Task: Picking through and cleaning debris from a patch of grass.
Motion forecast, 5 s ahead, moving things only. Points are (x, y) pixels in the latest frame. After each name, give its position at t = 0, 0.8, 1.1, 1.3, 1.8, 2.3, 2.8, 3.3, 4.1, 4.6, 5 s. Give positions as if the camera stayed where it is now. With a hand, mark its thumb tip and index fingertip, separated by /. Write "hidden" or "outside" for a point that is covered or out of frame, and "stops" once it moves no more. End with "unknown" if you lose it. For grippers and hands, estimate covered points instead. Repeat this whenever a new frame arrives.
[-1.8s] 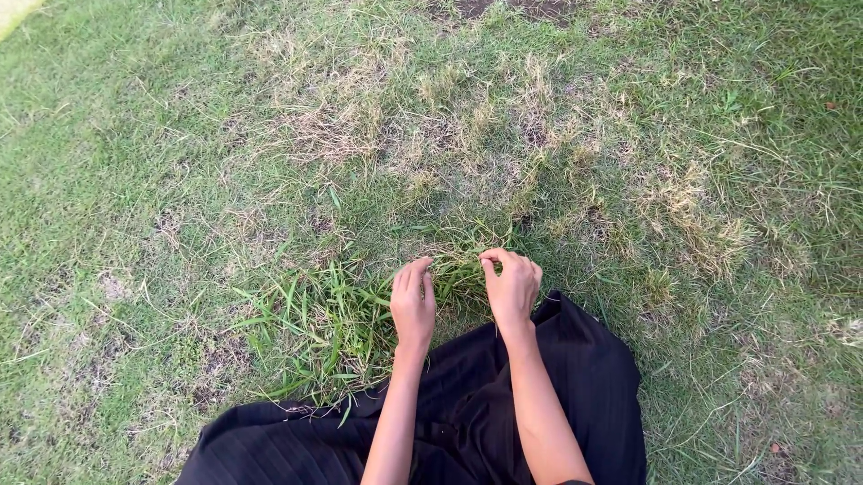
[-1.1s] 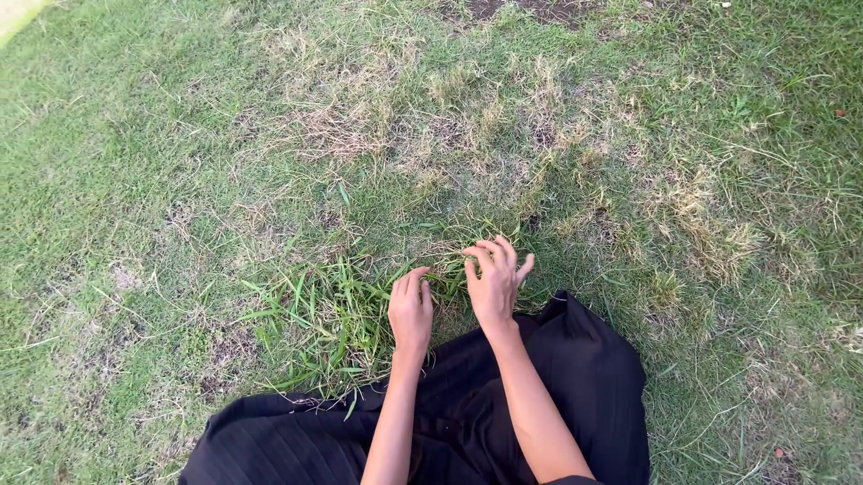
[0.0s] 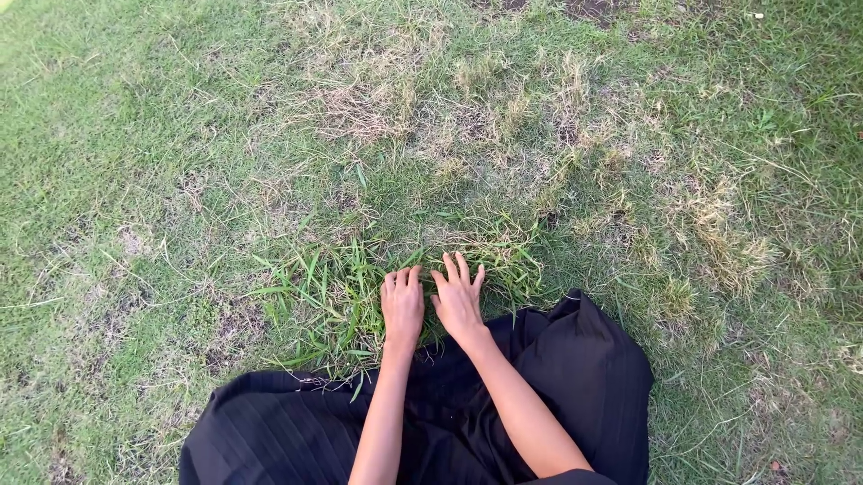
thin grass stem: hidden (425, 291) (427, 286) (429, 285) (445, 267) (477, 255) (468, 256) hidden hidden hidden hidden
left hand: (419, 285)/(416, 266) (410, 300)/(404, 283) (411, 305)/(403, 292) (416, 303)/(408, 298) (429, 286)/(425, 282) (458, 268)/(454, 260) (440, 272)/(439, 258) (414, 289)/(409, 275) (403, 307)/(395, 291) (408, 316)/(400, 299) (407, 317)/(400, 300)
right hand: (434, 298)/(433, 272) (434, 300)/(438, 299) (442, 285)/(447, 289) (443, 276)/(448, 278) (459, 263)/(464, 263) (499, 247)/(502, 247) (485, 252)/(489, 250) (438, 282)/(438, 275) (418, 312)/(410, 289) (420, 305)/(417, 301) (418, 298)/(417, 294)

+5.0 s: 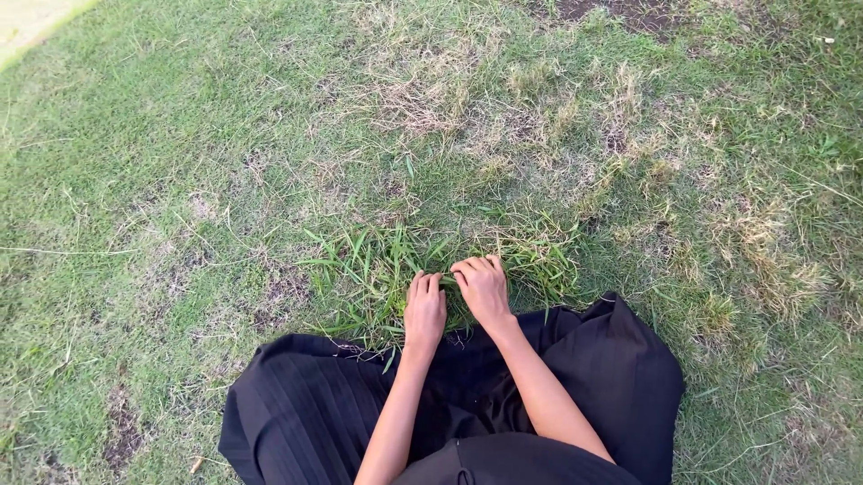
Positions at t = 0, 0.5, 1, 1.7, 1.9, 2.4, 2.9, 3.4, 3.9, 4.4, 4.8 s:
thin grass stem: (448, 273) (450, 267) (468, 262) (518, 245) (534, 241) (540, 239) hidden hidden hidden hidden hidden
left hand: (442, 291)/(437, 274) (446, 277)/(443, 262) (461, 266)/(460, 263) (509, 264)/(506, 256) (515, 262)/(514, 255) (524, 256)/(520, 247) (515, 258)/(510, 244) (475, 266)/(464, 255) (423, 272)/(414, 262) (393, 287)/(387, 277) (389, 310)/(383, 293)
right hand: (455, 272)/(454, 268) (455, 267)/(455, 261) (476, 252)/(474, 247) (532, 234)/(532, 228) (550, 232)/(552, 224) (555, 233)/(558, 227) (545, 234)/(554, 219) (512, 242)/(518, 228) (458, 259)/(459, 245) (423, 286)/(421, 269) (398, 323)/(400, 276)

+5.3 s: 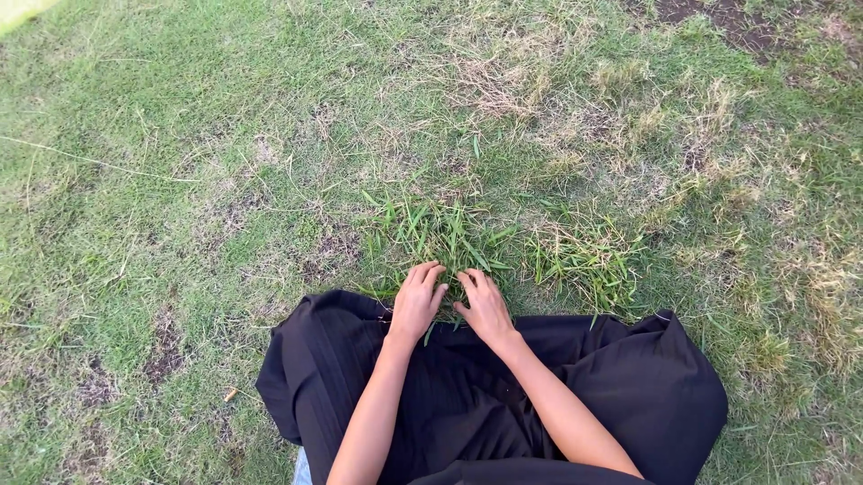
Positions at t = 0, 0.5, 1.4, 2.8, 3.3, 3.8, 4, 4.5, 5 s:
thin green grass stem: hidden hidden hidden (481, 268) (501, 259) (503, 259) (486, 266) (484, 276) (482, 274)
left hand: (445, 286)/(442, 268) (452, 287)/(448, 270) (455, 290)/(454, 281) (470, 289)/(467, 267) (471, 295)/(472, 283) (465, 291)/(472, 280) (472, 285)/(469, 270) (476, 287)/(479, 273) (466, 280)/(470, 270)
right hand: (457, 306)/(460, 272) (469, 289)/(471, 260) (490, 275)/(490, 256) (490, 273)/(492, 267) (512, 259)/(514, 254) (516, 259)/(516, 252) (496, 270)/(496, 261) (485, 281)/(485, 277) (493, 277)/(493, 274)

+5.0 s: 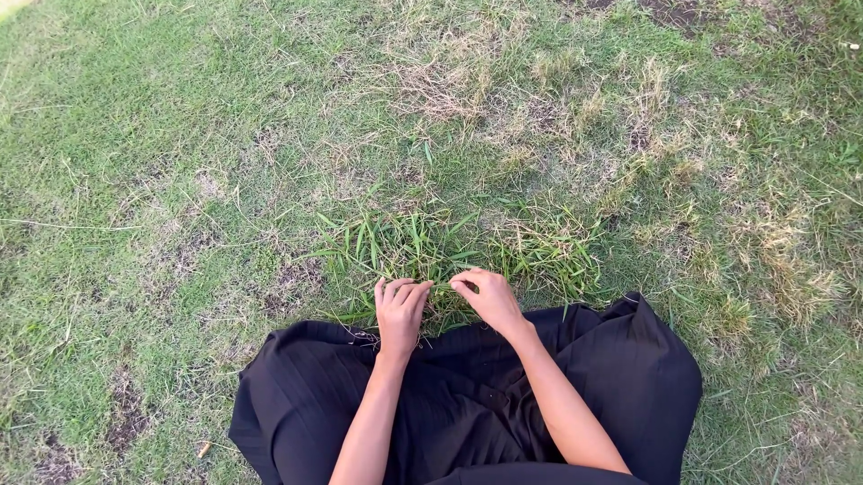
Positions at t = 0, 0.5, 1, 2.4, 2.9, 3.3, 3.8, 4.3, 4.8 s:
thin green grass stem: (441, 283) (442, 275) (432, 265) (552, 225) (576, 228) (577, 230) hidden hidden hidden
left hand: (426, 292)/(428, 281) (421, 286)/(419, 278) (413, 274)/(409, 270) (526, 236)/(523, 229) (551, 238)/(550, 228) (550, 245)/(551, 231) (530, 244)/(531, 232) (483, 252)/(485, 237) (426, 265)/(427, 253)
right hand: (452, 284)/(452, 281) (465, 272)/(462, 265) (449, 273)/(448, 257) (575, 228)/(575, 216) (601, 231)/(601, 224) (601, 233)/(603, 224) (575, 232)/(576, 223) (516, 238)/(514, 232) (456, 260)/(453, 254)

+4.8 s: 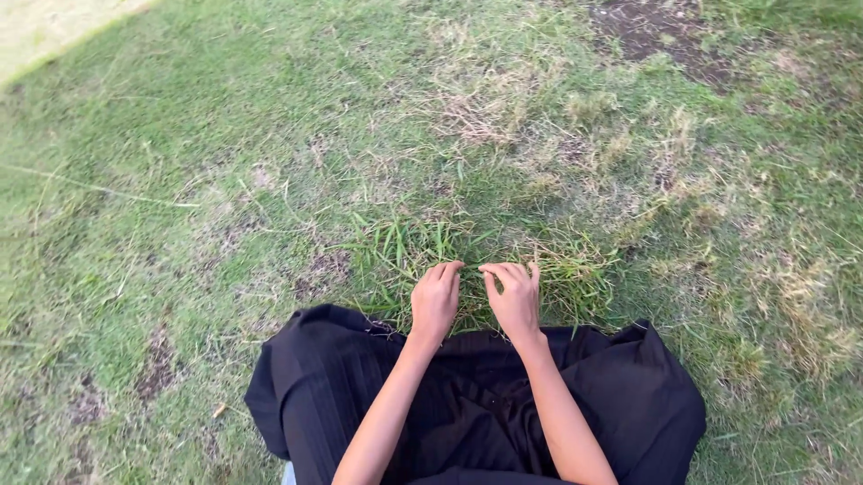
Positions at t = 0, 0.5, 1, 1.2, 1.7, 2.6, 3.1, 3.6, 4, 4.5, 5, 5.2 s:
leafy green grass sprig: hidden hidden hidden hidden hidden (450, 272) (451, 278) (454, 282) (457, 285) (461, 282) (453, 289) (453, 291)
left hand: (457, 275)/(459, 264) (446, 305)/(447, 286) (449, 306)/(444, 282) (452, 307)/(446, 284) (453, 305)/(444, 285) (450, 299)/(443, 288) (452, 304)/(448, 291) (452, 304)/(451, 293) (455, 310)/(453, 298) (454, 312)/(452, 293) (457, 314)/(457, 302) (456, 313)/(457, 299)
right hand: (485, 275)/(483, 269) (458, 305)/(458, 278) (459, 309)/(460, 283) (451, 313)/(458, 287) (455, 310)/(454, 297) (469, 292)/(467, 283) (459, 301)/(460, 290) (467, 297)/(467, 291) (474, 296)/(476, 290) (459, 304)/(464, 293) stops

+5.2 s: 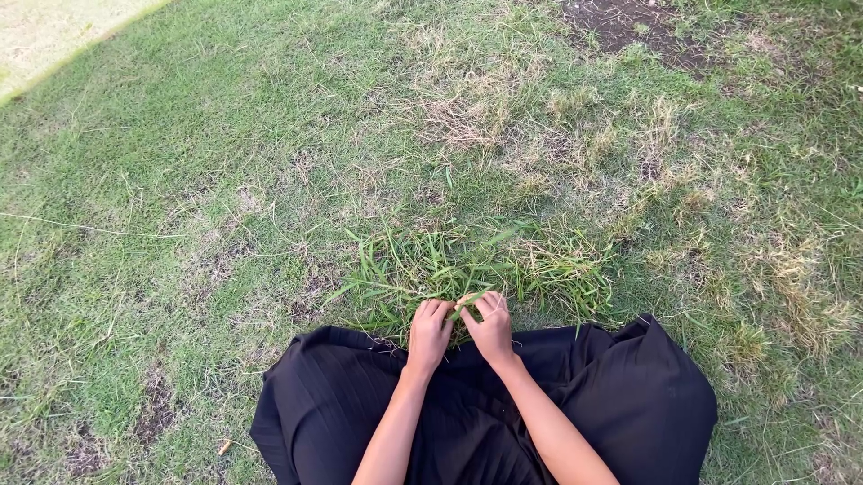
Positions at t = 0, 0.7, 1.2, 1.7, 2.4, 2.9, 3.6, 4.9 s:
left hand: (453, 318)/(453, 304) (452, 316)/(451, 306) (449, 315)/(447, 304) (449, 313)/(444, 305) (445, 306)/(441, 302) (438, 306)/(434, 307) (430, 292)/(427, 287) (443, 301)/(430, 279)
right hand: (460, 309)/(463, 300) (458, 306)/(464, 298) (461, 307)/(465, 301) (459, 309)/(457, 302) (452, 315)/(456, 311) (446, 320)/(451, 318) (448, 315)/(448, 310) (471, 295)/(479, 271)

